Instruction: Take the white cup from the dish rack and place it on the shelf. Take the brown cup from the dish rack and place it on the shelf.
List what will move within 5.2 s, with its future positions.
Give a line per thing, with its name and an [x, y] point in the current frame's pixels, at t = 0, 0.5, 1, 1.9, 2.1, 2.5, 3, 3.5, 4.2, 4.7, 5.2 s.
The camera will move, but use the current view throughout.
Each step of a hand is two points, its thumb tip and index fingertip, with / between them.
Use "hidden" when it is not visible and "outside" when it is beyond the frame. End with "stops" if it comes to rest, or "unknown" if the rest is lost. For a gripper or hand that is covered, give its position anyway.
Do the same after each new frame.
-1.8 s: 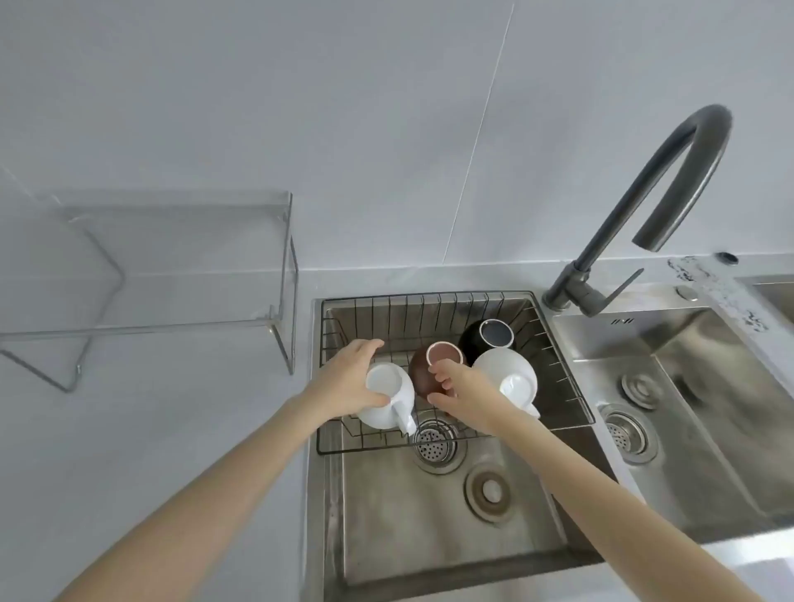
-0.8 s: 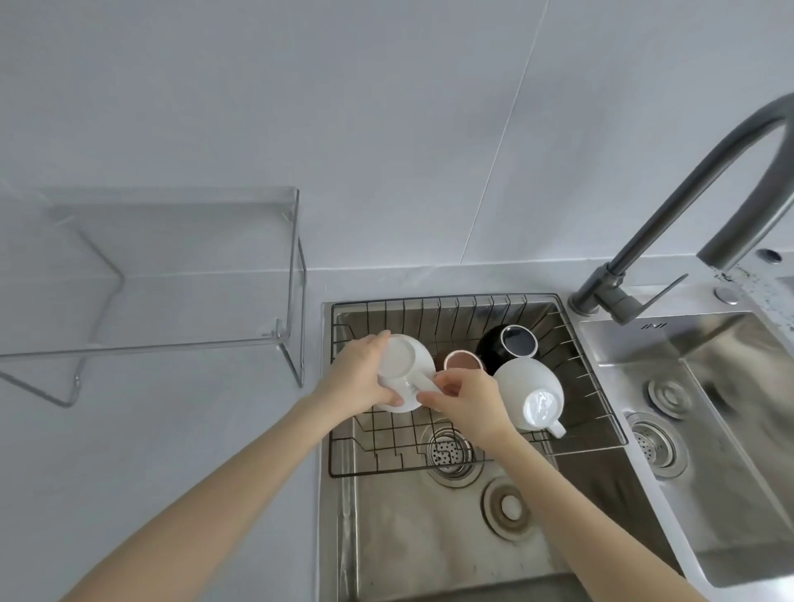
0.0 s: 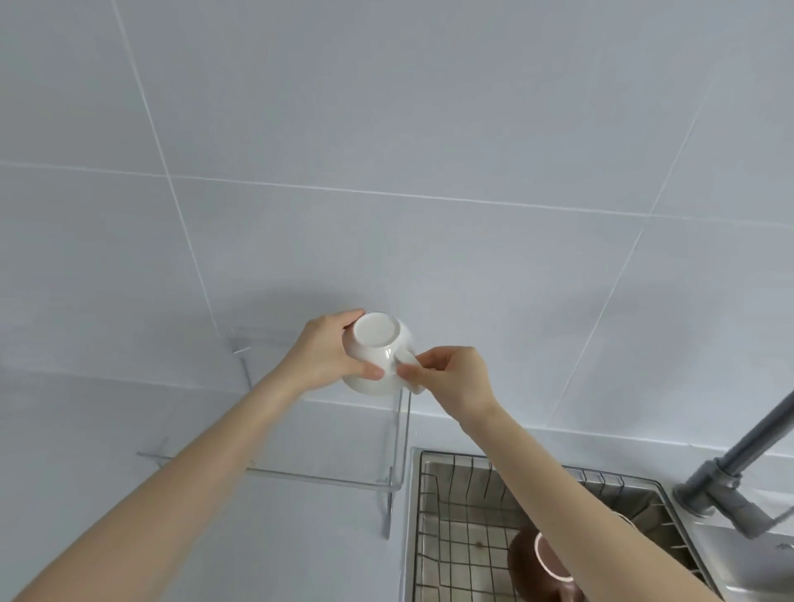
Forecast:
small white cup: [378, 353] [366, 366] [372, 369] stops
brown cup: [541, 566] [541, 566] [541, 566] [554, 566] [552, 565] [542, 505] [364, 368] [264, 350] [260, 357] stops
left hand: [391, 376]/[378, 337] [371, 387]/[373, 348] [375, 385]/[365, 334] outside/[542, 520] outside/[543, 520] [551, 550]/[532, 463] [372, 405]/[350, 338] [262, 368]/[249, 332] [258, 373]/[243, 338] [386, 405]/[386, 348] [595, 591]/[589, 528]
right hand: [396, 367]/[408, 378] [385, 383]/[391, 390] [410, 374]/[408, 360] outside outside [558, 536]/[563, 542] [385, 387]/[384, 396] [272, 353]/[276, 358] [266, 357]/[270, 358] [426, 356]/[414, 354] outside

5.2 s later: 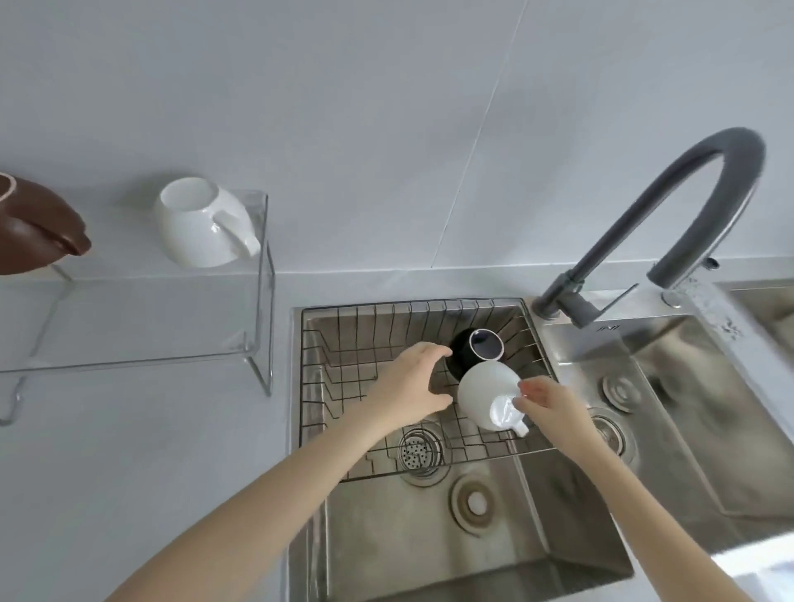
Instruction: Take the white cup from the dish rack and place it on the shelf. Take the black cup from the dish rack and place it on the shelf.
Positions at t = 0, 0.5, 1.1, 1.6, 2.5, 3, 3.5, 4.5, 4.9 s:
large white cup: [491, 396] [495, 392] [456, 338] [91, 242] outside stops
black cup: [476, 350] [476, 350] [476, 350] [476, 350] [476, 350] [476, 350] [476, 350] [473, 355] [423, 307]
left hand: [452, 394]/[452, 345] [480, 424]/[485, 364] [441, 389]/[437, 306] [87, 320]/[4, 179] outside outside [298, 344]/[298, 270] [467, 370]/[456, 324] [424, 332]/[410, 274]
right hand: [514, 407]/[515, 392] [501, 423]/[516, 396] [467, 377]/[481, 326] [79, 270]/[92, 208] outside outside [413, 291]/[406, 303] [466, 369]/[492, 352] [424, 340]/[440, 294]

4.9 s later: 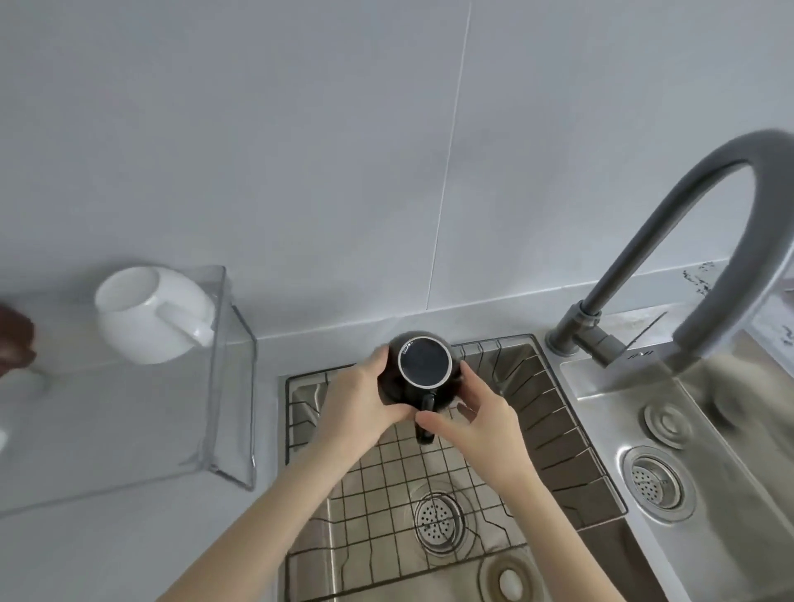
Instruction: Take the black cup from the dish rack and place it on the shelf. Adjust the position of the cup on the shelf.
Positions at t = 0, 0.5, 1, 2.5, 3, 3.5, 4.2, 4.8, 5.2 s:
small white cup: [151, 314] [151, 314] [151, 314] [151, 314] [151, 314] [156, 307] [149, 308] [109, 315] [109, 315]
black cup: [421, 372] [70, 393] [76, 412] [116, 418] [114, 417] [103, 419] stops
left hand: [420, 407]/[400, 340] [112, 452]/[52, 393] [107, 442]/[58, 422] [104, 456]/[69, 362] [96, 454]/[80, 356] [113, 316]/[117, 263] [122, 317]/[84, 326] outside outside
right hand: [420, 420]/[433, 363] [65, 474]/[82, 389] [71, 466]/[83, 396] [187, 391]/[164, 382] [187, 397]/[169, 385] [183, 331]/[187, 308] [201, 301]/[187, 283] outside outside

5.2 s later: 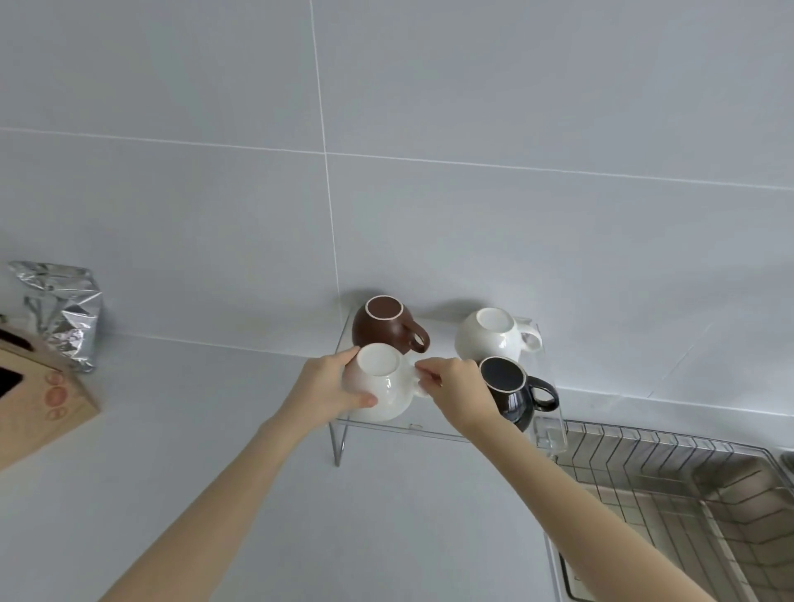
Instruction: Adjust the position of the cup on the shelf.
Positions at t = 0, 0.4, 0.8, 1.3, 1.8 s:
left hand: [376, 403]/[363, 344] [367, 404]/[359, 351] [367, 368]/[355, 358] [386, 339]/[384, 306] [388, 337]/[378, 308]
right hand: [430, 380]/[437, 389] [415, 381]/[430, 383] [420, 346]/[426, 361] [430, 339]/[423, 341] [425, 331]/[415, 322]

